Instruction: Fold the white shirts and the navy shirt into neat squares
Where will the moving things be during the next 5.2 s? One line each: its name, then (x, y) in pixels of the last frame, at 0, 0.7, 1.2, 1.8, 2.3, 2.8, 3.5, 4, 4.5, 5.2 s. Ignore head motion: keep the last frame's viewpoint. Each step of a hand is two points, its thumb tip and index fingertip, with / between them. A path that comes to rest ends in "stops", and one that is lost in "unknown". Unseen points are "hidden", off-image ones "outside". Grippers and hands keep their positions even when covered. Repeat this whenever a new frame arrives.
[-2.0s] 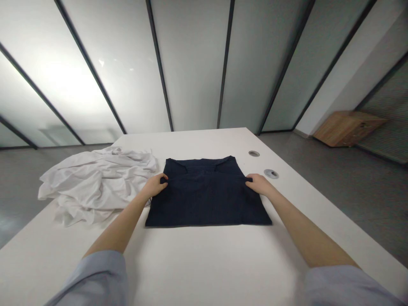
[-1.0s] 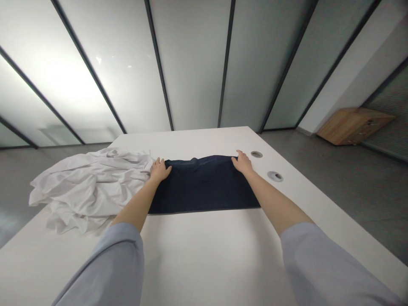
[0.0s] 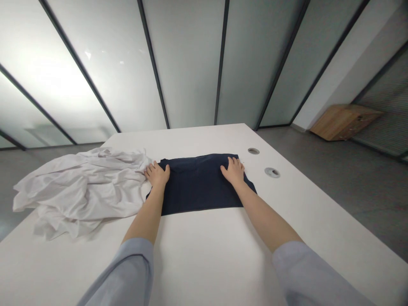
left hand: (167, 166)/(155, 162) (171, 170)/(174, 172) (179, 170)/(175, 177) (184, 170)/(187, 169) (184, 177)/(183, 176) (183, 175)/(188, 174) (185, 164)/(177, 158) (164, 170)/(165, 170) (160, 157)/(160, 158) (164, 163)/(161, 167)
right hand: (222, 166)/(228, 158) (233, 166)/(227, 166) (236, 175)/(232, 177) (217, 160)/(208, 161) (216, 162)/(210, 159) (217, 157)/(207, 153) (212, 156)/(214, 150) (232, 164)/(231, 162) (237, 153)/(233, 153) (233, 158)/(231, 158)

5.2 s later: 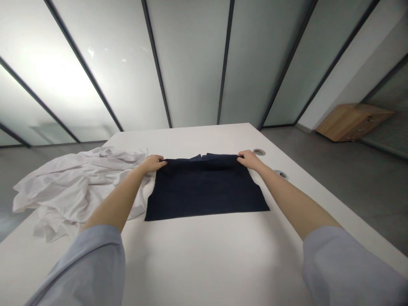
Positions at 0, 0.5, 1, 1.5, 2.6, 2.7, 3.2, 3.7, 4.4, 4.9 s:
navy shirt: (205, 186) (203, 185) (202, 185) (206, 186) (209, 188) (209, 188) (210, 189) (209, 188) (207, 190) (204, 173)
left hand: (166, 163)/(163, 167) (178, 161)/(176, 155) (179, 168)/(172, 161) (189, 180)/(182, 175) (190, 176)/(186, 168) (185, 174)/(180, 167) (188, 173)/(180, 172) (187, 168)/(173, 158) (184, 175)/(185, 163) (180, 158)/(182, 151)
right hand: (237, 159)/(235, 160) (225, 158)/(225, 152) (214, 175)/(219, 165) (218, 167)/(222, 156) (227, 173)/(229, 167) (233, 171)/(235, 169) (235, 172)/(235, 173) (233, 172)/(234, 167) (233, 172)/(227, 163) (231, 153)/(227, 150)

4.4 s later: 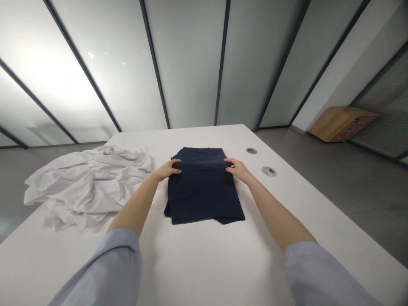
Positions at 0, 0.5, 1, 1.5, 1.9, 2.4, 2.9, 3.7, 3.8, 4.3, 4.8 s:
navy shirt: (203, 185) (200, 170) (200, 169) (199, 174) (198, 176) (199, 173) stops
left hand: (182, 172)/(183, 161) (178, 156)/(180, 149) (177, 184)/(175, 178) (197, 178)/(192, 170) (196, 182)/(190, 173) (192, 179)/(192, 173) (194, 194)/(195, 176) (177, 190)/(186, 175) (174, 190)/(183, 176) (177, 176)/(176, 173) (176, 164)/(175, 166)
right hand: (227, 169)/(222, 160) (225, 151)/(222, 148) (229, 177)/(226, 176) (205, 175)/(206, 168) (205, 179)/(206, 170) (205, 180)/(207, 178) (200, 195)/(200, 180) (221, 184)/(211, 178) (225, 184)/(215, 178) (228, 173)/(223, 173) (226, 165)/(225, 169)

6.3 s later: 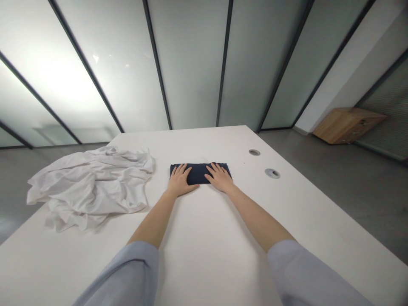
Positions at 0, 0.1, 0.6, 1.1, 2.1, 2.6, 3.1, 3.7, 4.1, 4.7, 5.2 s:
navy shirt: (200, 173) (199, 173) (201, 174) (203, 174) (274, 164) (274, 163) stops
left hand: (196, 185)/(192, 168) (194, 186)/(192, 169) (184, 173)/(183, 170) (181, 170)/(183, 168) (182, 171)/(183, 170) (182, 172)/(182, 171) (185, 178)/(185, 172) (184, 182)/(182, 175) stops
right hand: (205, 175)/(206, 166) (205, 175)/(206, 166) (206, 176)/(210, 176) (196, 187)/(195, 175) (268, 171)/(266, 165) (269, 171)/(266, 164) (245, 169)/(243, 163) (220, 180)/(218, 174) stops

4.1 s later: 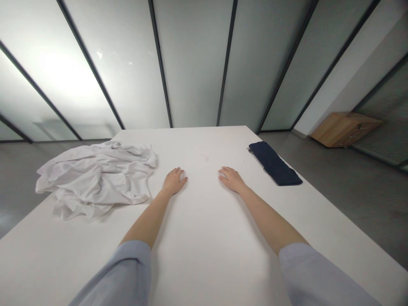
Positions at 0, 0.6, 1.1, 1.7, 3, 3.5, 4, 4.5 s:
white shirt: (119, 173) (119, 173) (119, 173) (119, 173) (128, 173) (181, 160) (190, 166) (194, 167)
left hand: (186, 178)/(183, 171) (184, 178)/(184, 172) (185, 178)/(184, 172) (185, 178)/(184, 172) (128, 149)/(127, 148) (187, 155)/(191, 150) (190, 176)/(184, 170) (196, 178)/(190, 167)
right hand: (220, 177)/(218, 172) (220, 177)/(218, 172) (220, 177)/(218, 172) (220, 177)/(219, 172) (220, 176)/(218, 171) (220, 176)/(218, 172) (223, 172)/(224, 166) (228, 167)/(228, 168)

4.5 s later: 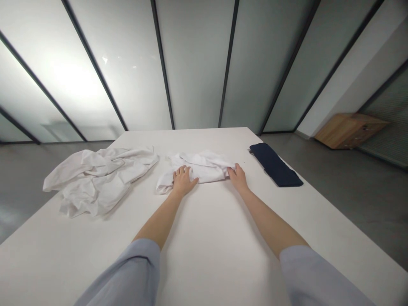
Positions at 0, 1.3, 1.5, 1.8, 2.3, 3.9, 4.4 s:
white shirt: (195, 168) (195, 171) (198, 173) (201, 173) (207, 175) (206, 180) (221, 179)
right hand: (229, 168)/(228, 169) (220, 169)/(223, 177) (242, 161)/(240, 169) (245, 163)/(245, 161) (222, 176)/(220, 172) (216, 156)/(212, 158) unknown

